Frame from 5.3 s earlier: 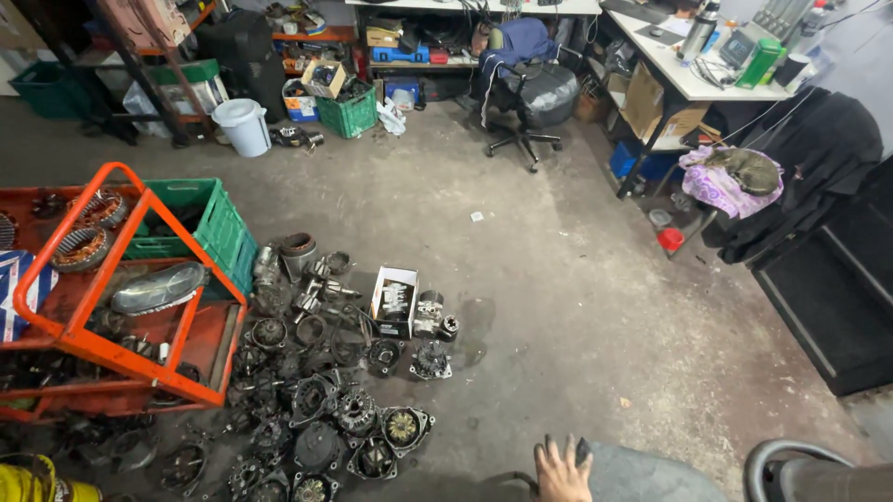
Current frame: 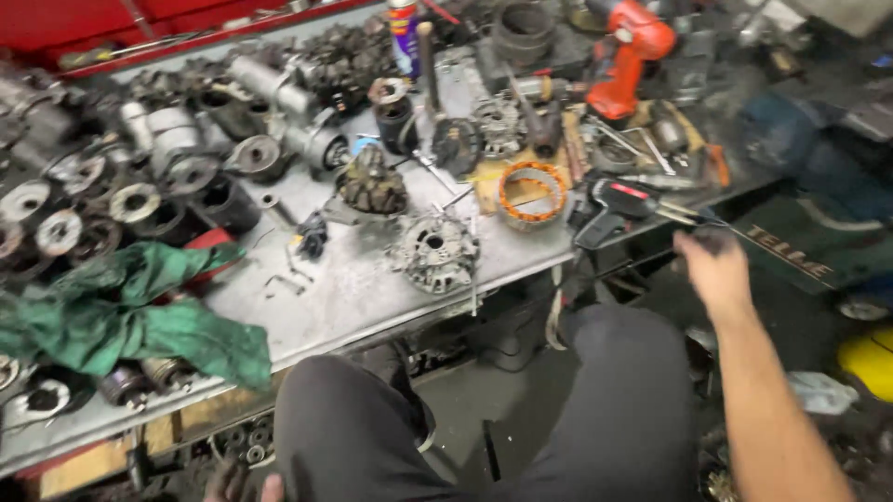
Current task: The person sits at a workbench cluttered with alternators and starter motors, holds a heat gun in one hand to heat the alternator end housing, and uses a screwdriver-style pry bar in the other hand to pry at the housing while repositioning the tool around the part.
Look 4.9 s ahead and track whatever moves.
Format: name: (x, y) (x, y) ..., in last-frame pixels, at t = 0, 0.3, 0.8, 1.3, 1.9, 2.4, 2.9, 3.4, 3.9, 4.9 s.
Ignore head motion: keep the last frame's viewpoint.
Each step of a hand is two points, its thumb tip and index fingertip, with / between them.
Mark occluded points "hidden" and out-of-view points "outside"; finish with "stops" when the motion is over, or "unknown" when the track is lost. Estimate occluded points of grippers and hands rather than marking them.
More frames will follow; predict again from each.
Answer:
black soldering gun with red label: (622, 201) (622, 201) (622, 201) (622, 201) (622, 201) (622, 201) (622, 201) (610, 191) (608, 191) (745, 149)
silver alternator end housing: (437, 252) (437, 252) (437, 252) (427, 246) (430, 243) (428, 245) (427, 248) (424, 248) (426, 248) (421, 242)
steel T-handle socket wrench: (473, 265) (473, 265) (473, 265) (461, 251) (475, 237) (478, 220) (439, 195) stops
left hand: (281, 488)/(236, 457) (365, 325)/(329, 296) (406, 246)/(394, 236) (389, 258)/(378, 255) (405, 274)/(396, 266) (405, 279)/(391, 270) (401, 288)/(391, 273) (404, 292)/(383, 279) (415, 266)/(408, 276) (526, 282)/(526, 258)
right hand: (676, 241)/(690, 240) (568, 201)/(631, 196) (579, 202)/(634, 198) (470, 309)/(495, 309) (492, 283)/(503, 293) (534, 231)/(522, 249) (488, 211)/(484, 221) (599, 182)/(644, 183) (577, 208)/(641, 210) (690, 150)/(722, 158)

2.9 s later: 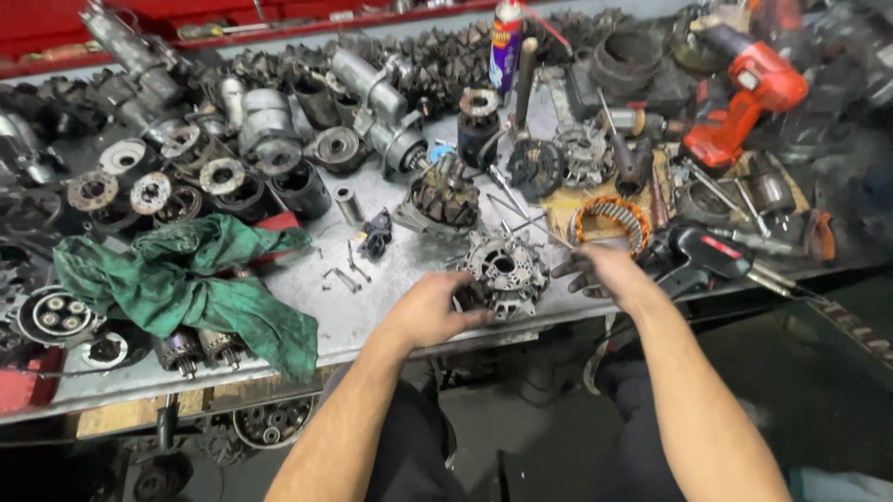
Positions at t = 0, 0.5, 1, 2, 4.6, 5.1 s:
black soldering gun with red label: (712, 255) (710, 250) (706, 250) outside hidden (816, 373)
black power cord with plug: hidden hidden hidden (642, 353) (630, 472) outside
left hand: (483, 316)/(473, 297) (488, 322)/(464, 301) (504, 297)/(490, 303) (608, 332)/(612, 307) (509, 339)/(499, 336) (357, 453)/(258, 335)
right hand: (575, 248)/(568, 257) (702, 240)/(753, 249) (670, 262)/(742, 277) (837, 231)/(869, 245) unknown

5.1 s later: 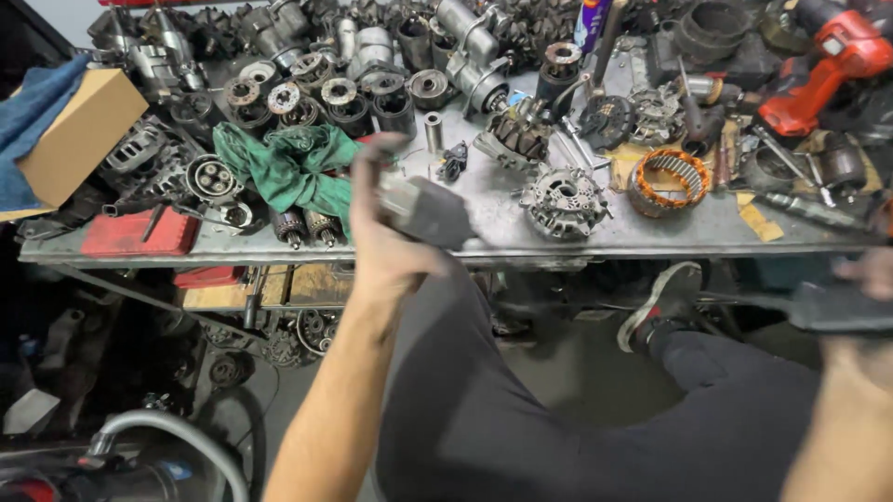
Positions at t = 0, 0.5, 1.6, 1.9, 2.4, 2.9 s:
black soldering gun with red label: (854, 307) (820, 313) (787, 318) (785, 322) (802, 312) (833, 298)
black power cord with plug: (467, 244) (577, 311) (588, 392) (576, 390) (567, 389) (568, 383)
left hand: (455, 257)/(406, 148) (577, 288)/(566, 296) (560, 289)/(527, 299) (566, 289)/(528, 297) (564, 218)/(547, 200) (577, 320)/(550, 328)
right hand: (889, 284)/(890, 291) (767, 314)/(780, 279) (725, 337)/(751, 304) (728, 349)/(734, 333) (752, 339)/(743, 318) (805, 338)/(769, 276)

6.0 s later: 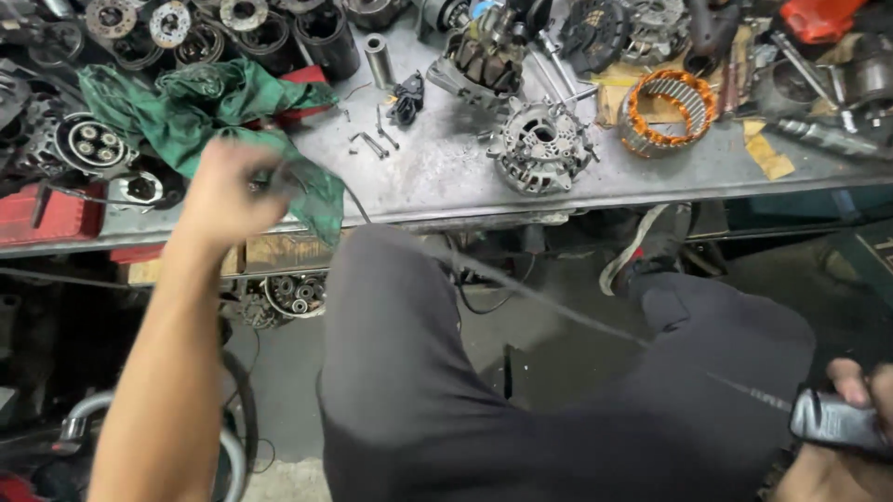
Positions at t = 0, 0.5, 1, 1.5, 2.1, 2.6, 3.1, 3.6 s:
black soldering gun with red label: (844, 423) (789, 415) (815, 352) (838, 368) (834, 363) (823, 367) (817, 361) (813, 367)
black power cord with plug: (474, 268) (371, 376) (406, 403) (411, 410) (394, 388) (369, 395) (458, 246) (489, 184)
left hand: (283, 193)/(283, 195) (312, 322)/(303, 299) (466, 274)/(460, 266) (485, 319)/(477, 320) (485, 245)/(480, 231) (315, 330)/(326, 322) (349, 210)/(349, 174) (394, 119)/(408, 53)
right hand: (879, 435)/outside (841, 424)/(843, 333) (789, 417)/(785, 289) (796, 415)/(792, 297) (796, 413)/(785, 290) (808, 432)/(796, 296) (755, 409)/(773, 294) (749, 407)/(791, 302)

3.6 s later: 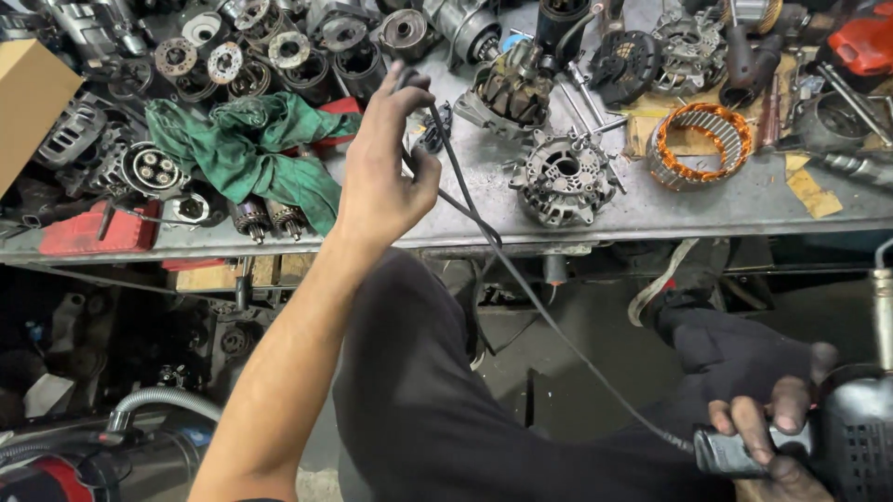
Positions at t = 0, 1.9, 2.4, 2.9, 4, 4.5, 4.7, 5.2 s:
black soldering gun with red label: (854, 432) hidden hidden outside outside (830, 263) (825, 259) (835, 250)
black power cord with plug: (488, 237) (575, 397) (548, 355) stops
left hand: (414, 155)/(428, 97) (553, 337)/(553, 301) (512, 271)/(513, 243) (570, 310)/(571, 288) (557, 274)/(551, 251) (539, 241)/(560, 140) (538, 238)/(558, 138) (562, 230)/(547, 135)

